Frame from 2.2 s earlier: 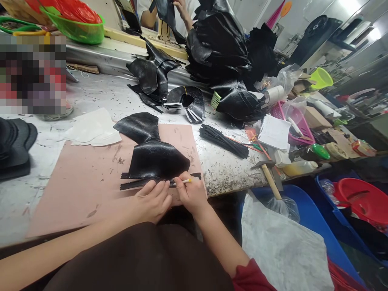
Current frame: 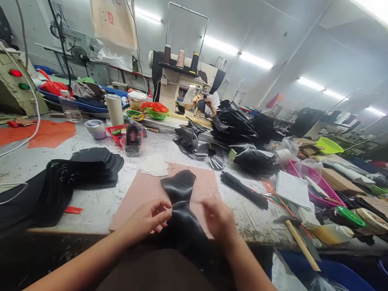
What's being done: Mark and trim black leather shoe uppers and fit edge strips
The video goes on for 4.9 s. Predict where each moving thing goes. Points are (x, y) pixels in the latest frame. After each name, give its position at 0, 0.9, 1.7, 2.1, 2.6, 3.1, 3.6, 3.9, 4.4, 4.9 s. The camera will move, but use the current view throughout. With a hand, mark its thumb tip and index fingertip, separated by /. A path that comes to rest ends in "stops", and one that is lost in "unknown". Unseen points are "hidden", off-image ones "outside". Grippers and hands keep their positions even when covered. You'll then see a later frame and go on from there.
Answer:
glossy black leather shoe upper: (181, 209) (183, 213) (189, 246) (191, 263) (207, 266) (206, 267) (200, 282) (205, 264) (214, 267) (215, 263)
black edge strip: hidden (133, 184) (186, 196) (193, 208) (213, 215) (196, 234) (199, 224) (198, 227) (209, 229) (211, 228)
left hand: (172, 212)/(170, 212) (107, 191)/(102, 186) (179, 200)/(172, 197) (187, 211)/(182, 205) (206, 219)/(202, 213) (196, 240)/(195, 239) (189, 222)/(186, 217) (199, 225)/(196, 220) (209, 227)/(207, 224) (212, 228)/(208, 225)
right hand: (209, 205)/(205, 206) (172, 188)/(168, 179) (169, 238)/(171, 239) (176, 238)/(180, 244) (203, 241)/(201, 250) (203, 242)/(202, 247) (183, 245)/(184, 249) (198, 232)/(200, 239) (210, 232)/(216, 245) (212, 231)/(220, 244)

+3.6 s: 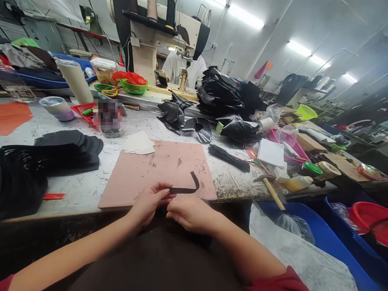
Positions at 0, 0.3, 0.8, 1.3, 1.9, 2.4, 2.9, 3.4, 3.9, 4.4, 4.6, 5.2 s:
glossy black leather shoe upper: (188, 234) (193, 220) (203, 218) (204, 215) (201, 212) (200, 215) (199, 218) (199, 220) (199, 218) (200, 215) (201, 214) (197, 215)
black edge strip: (184, 191) (183, 193) (193, 193) (196, 192) (195, 191) (194, 194) (194, 196) (199, 180) (199, 182) (201, 185) (197, 194) (196, 191)
left hand: (173, 190)/(171, 187) (183, 192)/(181, 188) (194, 191)/(192, 190) (196, 192)/(193, 190) (193, 193)/(190, 189) (195, 196)/(191, 196) (192, 199)/(189, 203) (188, 203)/(189, 205) (188, 205)/(190, 207) (193, 203)/(189, 205) stops
right hand: (169, 210)/(171, 213) (184, 197)/(186, 203) (195, 196)/(200, 205) (197, 195)/(203, 204) (198, 197)/(200, 202) (196, 198)/(198, 202) (196, 201)/(199, 206) (194, 202)/(196, 205) (195, 202)/(198, 205) (201, 198)/(201, 200) (200, 198)/(203, 201) (197, 198)/(199, 201)

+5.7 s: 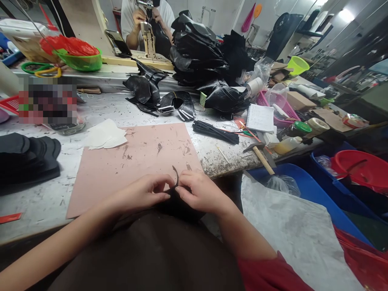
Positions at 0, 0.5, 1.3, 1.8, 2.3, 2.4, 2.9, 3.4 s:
glossy black leather shoe upper: (178, 208) (176, 206) (176, 206) (176, 205) (173, 202) (172, 202) (174, 204) (175, 203)
left hand: (171, 195)/(171, 193) (170, 193)/(172, 192) (176, 190)/(173, 192) (176, 191)/(176, 190) (174, 183)/(171, 186) stops
right hand: (178, 189)/(181, 195) (180, 191)/(184, 193) (180, 191)/(184, 195) (180, 188)/(185, 193) (181, 184)/(185, 186) stops

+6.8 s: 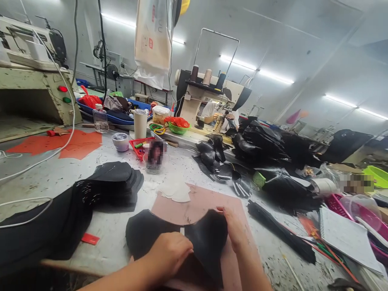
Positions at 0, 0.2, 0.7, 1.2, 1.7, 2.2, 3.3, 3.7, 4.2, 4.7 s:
flat black leather shoe upper: (182, 238) (194, 243) (190, 252) (190, 252) (190, 252) (190, 252) (190, 252) (190, 252) (198, 250) (190, 257)
white reinforcement patch: hidden hidden (177, 187) (210, 178) (249, 242) (269, 242) (251, 236) (250, 236) (242, 237) hidden
right hand: (224, 205)/(217, 206) (221, 203)/(219, 201) (173, 181)/(173, 177) (213, 183)/(213, 184) (253, 247)/(248, 248) (267, 263)/(266, 256) (248, 247)/(243, 243) (246, 246)/(241, 242) (242, 239)/(232, 232) (190, 188)/(187, 185)

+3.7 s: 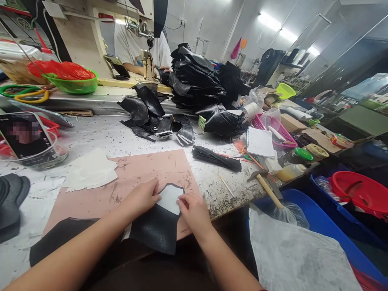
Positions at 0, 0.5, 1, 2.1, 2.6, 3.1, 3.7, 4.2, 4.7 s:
flat black leather shoe upper: (130, 230) (132, 234) (97, 268) stops
white reinforcement patch: (170, 198) (158, 207) hidden hidden (129, 237) stops
white reinforcement patch: hidden hidden (85, 180) (29, 138) (22, 232) (9, 261) outside (11, 280) (47, 284)
left hand: (157, 196)/(154, 194) (134, 212)/(135, 217) (87, 206)/(93, 200) (71, 205)/(74, 202) outside/(3, 276) outside outside outside outside
right hand: (180, 201)/(177, 200) (175, 197)/(167, 195) (105, 176)/(104, 173) (47, 145)/(72, 153) (40, 229)/(75, 228) (13, 262)/(67, 247) (174, 166)/(175, 168) (39, 239)/(66, 230) (79, 256)/(78, 243)

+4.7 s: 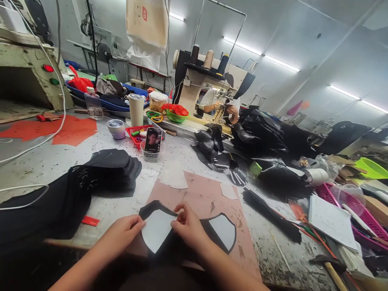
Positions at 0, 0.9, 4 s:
white reinforcement patch: (158, 229) (154, 218) hidden
left hand: (148, 221)/(140, 233) (146, 209)/(136, 220) unknown
right hand: (173, 223)/(173, 213) (167, 217)/(162, 218) (220, 253)/(209, 240)

